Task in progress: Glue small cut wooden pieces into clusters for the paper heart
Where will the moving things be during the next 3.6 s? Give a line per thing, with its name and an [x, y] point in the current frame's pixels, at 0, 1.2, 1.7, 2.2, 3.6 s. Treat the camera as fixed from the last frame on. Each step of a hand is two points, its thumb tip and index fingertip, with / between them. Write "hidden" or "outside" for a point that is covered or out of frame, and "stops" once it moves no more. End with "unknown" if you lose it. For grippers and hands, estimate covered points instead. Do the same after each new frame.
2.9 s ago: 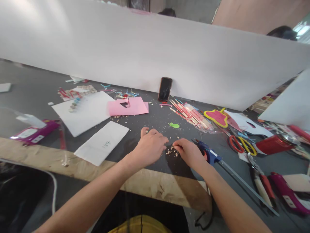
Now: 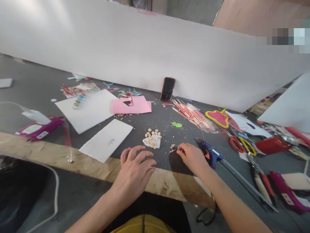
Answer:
blue hot glue gun: [211, 153] [211, 153] [211, 153] [211, 153] [221, 166]
left hand: [151, 165]/[156, 165] [150, 172]/[156, 173] [165, 170]/[168, 162] [175, 146]/[178, 144] [167, 146]/[171, 149]
right hand: [177, 151]/[178, 150] [194, 131]/[188, 129] [202, 165]/[197, 169] [218, 201]/[205, 176] [216, 178]/[214, 170]

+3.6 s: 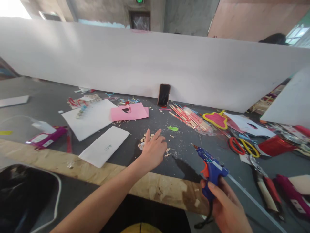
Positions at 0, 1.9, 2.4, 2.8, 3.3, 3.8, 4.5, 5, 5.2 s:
blue hot glue gun: [212, 168] hidden hidden hidden [206, 154] [203, 154] stops
small wooden piece cluster: hidden [159, 154] [158, 154] [159, 154] [152, 156] [152, 162] [152, 162] [153, 163] [154, 161]
tiny cut wooden piece: hidden hidden hidden hidden hidden hidden hidden [167, 152] [161, 159]
left hand: [161, 150]/[166, 152] [159, 152]/[160, 156] [158, 151]/[159, 157] [159, 151]/[158, 156] [151, 153]/[152, 159] [151, 160]/[150, 165] [152, 160]/[152, 164] [153, 160]/[153, 165] [154, 160]/[154, 163]

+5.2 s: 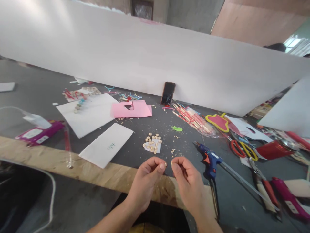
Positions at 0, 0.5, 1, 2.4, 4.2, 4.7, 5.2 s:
blue hot glue gun: [210, 157] [210, 157] [210, 157] [210, 157] [229, 168] [220, 180] [210, 181]
small wooden piece cluster: [166, 164] [170, 168] [172, 171] [176, 179] [178, 170] stops
tiny cut wooden piece: hidden hidden hidden hidden [174, 153] [176, 155] [176, 160]
left hand: [166, 163]/[165, 166] [170, 167]/[170, 170] [172, 170]/[171, 174] [177, 176]/[174, 182] [173, 151]/[172, 155] [174, 156]/[174, 157] [175, 160]/[175, 159]
right hand: [175, 161]/[171, 165] [174, 168]/[171, 171] [176, 172]/[172, 172] [178, 180]/[175, 179] [223, 177]/[223, 174] [214, 190]/[204, 186] [204, 191]/[197, 192]

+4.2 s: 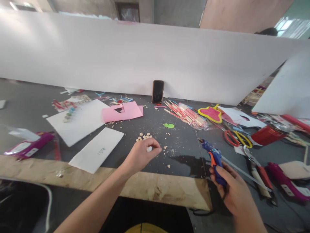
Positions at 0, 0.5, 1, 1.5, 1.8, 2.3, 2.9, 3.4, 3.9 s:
blue hot glue gun: [215, 157] [202, 171] [194, 173] [193, 173] [196, 173] [198, 152] stops
small wooden piece cluster: [169, 166] [169, 166] [169, 166] [169, 166] [169, 166] [169, 166] [166, 165] [160, 168] [161, 170]
tiny cut wooden piece: [161, 149] [162, 151] [161, 156] [161, 156] [160, 155] [157, 160] [157, 164] hidden hidden
left hand: [159, 148]/[159, 152] [160, 153]/[161, 153] [160, 156]/[161, 155] [159, 155]/[159, 155] [159, 154]/[158, 154] [157, 160]/[156, 159] [157, 164]/[157, 164] [160, 167]/[160, 168] [161, 168]/[160, 168]
right hand: [212, 167]/[213, 164] [199, 181]/[192, 179] [190, 183]/[184, 185] [189, 184]/[184, 187] [194, 181]/[186, 181] [197, 156]/[198, 160] [169, 165]/[166, 164] [165, 170]/[160, 167] [166, 173]/[164, 164]

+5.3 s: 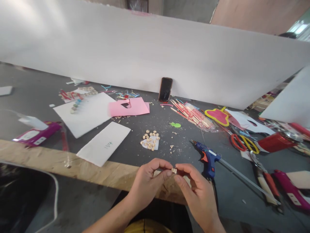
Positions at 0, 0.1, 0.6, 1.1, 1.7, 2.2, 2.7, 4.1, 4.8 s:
small wooden piece cluster: [174, 171] [174, 171] [175, 172] [168, 169] [156, 164] [159, 160] [164, 162] [164, 171] [164, 171]
tiny cut wooden piece: hidden hidden hidden hidden [172, 145] [176, 152] [167, 168] hidden hidden
left hand: [170, 171]/[172, 170] [170, 171]/[172, 171] [170, 171]/[173, 173] [165, 169]/[166, 169] [155, 165]/[157, 165] [157, 162]/[161, 163] [161, 164]/[167, 164] [162, 168]/[170, 169] [162, 169]/[168, 169]
right hand: [178, 174]/[176, 167] [178, 174]/[176, 170] [178, 173]/[175, 172] [182, 167]/[180, 160] [176, 144]/[171, 145] [178, 152]/[176, 154] [171, 168]/[168, 169] [173, 174]/[169, 177] [172, 175]/[168, 175]

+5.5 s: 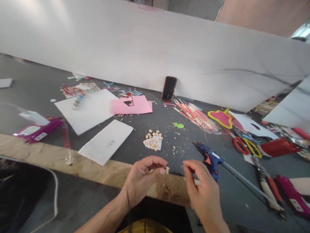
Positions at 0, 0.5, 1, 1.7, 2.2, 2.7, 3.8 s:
blue hot glue gun: [211, 157] [211, 157] [211, 157] [211, 157] [211, 157] [211, 157] [235, 171]
small wooden piece cluster: [167, 170] [163, 167] [164, 164] [166, 166] [170, 170] [169, 169] [170, 167]
left hand: [167, 169]/[167, 165] [163, 165]/[161, 163] [163, 162]/[161, 162] [165, 164]/[164, 162] [170, 168]/[168, 168] [168, 167]/[167, 165] [171, 164]/[167, 164]
right hand: [186, 167]/[182, 163] [177, 147]/[176, 149] [176, 146]/[176, 148] [175, 167]/[171, 170] [176, 171]/[172, 171] [186, 157]/[182, 157] [231, 178]/[227, 170]

